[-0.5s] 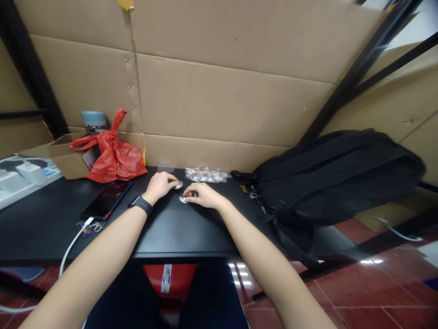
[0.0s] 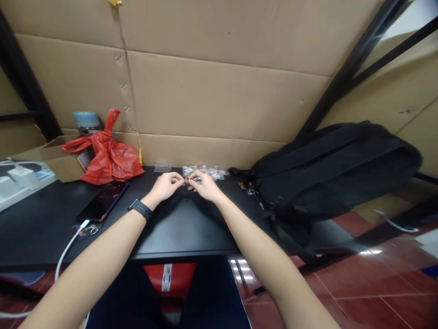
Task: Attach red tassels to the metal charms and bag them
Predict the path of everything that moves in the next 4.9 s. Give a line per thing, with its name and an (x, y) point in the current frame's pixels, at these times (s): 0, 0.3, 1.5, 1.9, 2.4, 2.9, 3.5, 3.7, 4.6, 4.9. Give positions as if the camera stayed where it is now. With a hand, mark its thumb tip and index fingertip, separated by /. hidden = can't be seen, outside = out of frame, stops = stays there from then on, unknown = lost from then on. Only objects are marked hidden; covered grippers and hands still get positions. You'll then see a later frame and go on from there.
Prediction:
round silver metal charm: (185, 181) (186, 180) (194, 184) (198, 183) hidden hidden hidden hidden hidden hidden
small clear plastic bag: (163, 167) (163, 167) (173, 177) (182, 183) (185, 188) (183, 184) (181, 184) (182, 185) (185, 189) (185, 189)
left hand: (184, 182)/(183, 184) (184, 180)/(183, 182) (178, 192)/(180, 187) (185, 203)/(191, 195) (190, 207)/(197, 199) (181, 204)/(186, 196) (180, 206)/(186, 196) (181, 208)/(187, 198) (183, 208)/(188, 201) (183, 199)/(185, 188)
right hand: (188, 181)/(190, 182) (187, 179)/(187, 175) (191, 193)/(189, 183) (192, 193)/(193, 185) (195, 189)/(196, 190) (198, 184)/(196, 187) (190, 193)/(190, 193) (189, 193)/(192, 186) (189, 186)/(187, 181) (188, 195)/(187, 191)

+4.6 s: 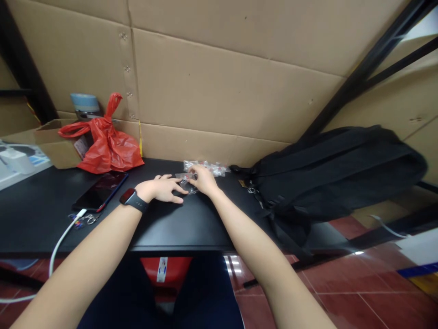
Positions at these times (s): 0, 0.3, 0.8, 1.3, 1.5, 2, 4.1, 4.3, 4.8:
small clear plastic bag: (186, 183) (186, 183) (188, 180) (186, 178) (189, 183) (210, 187) (225, 182) stops
left hand: (183, 203)/(187, 195) (183, 193)/(185, 182) (184, 180)/(181, 182) (182, 181)/(180, 181) (182, 183)/(178, 187) (174, 182)/(174, 181) (174, 317)/(178, 301) (183, 320)/(187, 315) (185, 328)/(191, 320)
right hand: (189, 180)/(187, 175) (188, 190)/(187, 185) (192, 181)/(189, 174) (191, 181)/(187, 176) (193, 181)/(190, 176) (216, 183)/(215, 181) (215, 196)/(215, 190) stops

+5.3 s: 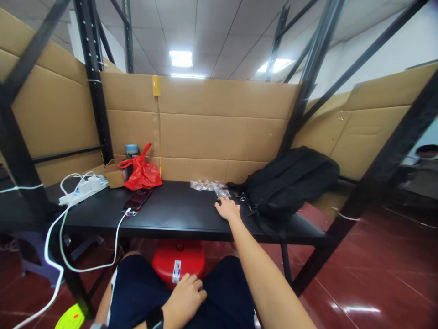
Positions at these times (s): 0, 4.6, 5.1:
left hand: (205, 300)/(201, 301) (195, 241)/(199, 248) (206, 256)/(206, 253)

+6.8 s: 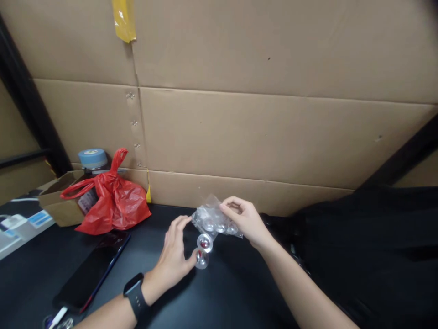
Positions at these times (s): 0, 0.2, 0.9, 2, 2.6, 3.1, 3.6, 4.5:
small clear plastic bag: (211, 216) (210, 217) (167, 210) (167, 210) (167, 210) (167, 210) hidden hidden
small clear plastic bag: hidden hidden hidden (226, 261) (234, 235) (217, 265) (167, 211) (165, 213)
small clear plastic bag: hidden hidden hidden (224, 229) (224, 229) (224, 229) (224, 229) (229, 239)
left hand: (193, 250)/(193, 220) (186, 240)/(201, 226) (170, 225)/(169, 214) (194, 251)/(201, 247) (198, 259)/(209, 255) (209, 268)/(214, 273) (172, 221)/(174, 212) (192, 238)/(197, 228)
right hand: (217, 207)/(221, 212) (213, 210)/(217, 215) (215, 231)/(207, 229) (238, 238)/(232, 243) (246, 228)/(242, 223) (226, 240)/(223, 236) (227, 241)/(219, 232) (233, 228)/(228, 226)

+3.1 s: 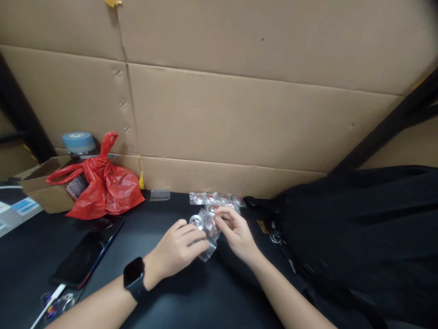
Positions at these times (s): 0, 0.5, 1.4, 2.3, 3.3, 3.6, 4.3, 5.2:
small clear plastic bag: (208, 238) (161, 197) (159, 198) (159, 198) hidden hidden hidden hidden
small clear plastic bag: (215, 210) (215, 210) (219, 218) (214, 218) (165, 195) (161, 195) hidden hidden
small clear plastic bag: hidden hidden hidden hidden (231, 219) (229, 214) (224, 213) (199, 218)
left hand: (201, 243)/(205, 247) (165, 206)/(167, 198) (185, 219)/(190, 211) (190, 229)/(196, 213) (164, 203)/(166, 196) (165, 205)/(164, 197) (169, 210)/(171, 204) (192, 225)/(193, 224)
right hand: (216, 218)/(214, 215) (217, 221)/(210, 214) (222, 209)/(218, 208) (226, 208)/(226, 204) (227, 212)/(225, 210) (227, 218)/(222, 210) (228, 210)/(222, 210) (216, 218)/(214, 208)

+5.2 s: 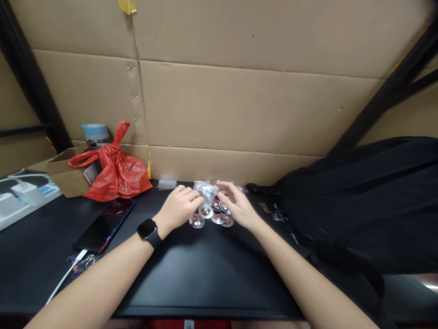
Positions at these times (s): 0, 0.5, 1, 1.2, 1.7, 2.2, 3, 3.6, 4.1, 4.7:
small clear plastic bag: (205, 194) (166, 182) (166, 182) (166, 182) (166, 182) (166, 182) hidden hidden hidden hidden
small clear plastic bag: hidden (232, 190) (236, 191) (224, 196) (221, 203) (226, 192) (169, 183) (166, 181) stops
left hand: (198, 201)/(199, 202) (173, 191)/(169, 187) (186, 199)/(187, 193) (190, 200)/(192, 195) (187, 201)/(190, 195) (188, 204)/(196, 192) (173, 192)/(178, 190) (171, 192)/(170, 184) (175, 195)/(179, 186) (180, 199)/(186, 191)
right hand: (220, 193)/(218, 186) (237, 200)/(231, 189) (235, 191)/(238, 190) (227, 194)/(231, 194) (227, 194)/(225, 195) (238, 183)/(236, 186) (224, 191)/(220, 192) (233, 199)/(230, 194) (240, 199)/(236, 188) (239, 186)/(244, 186)

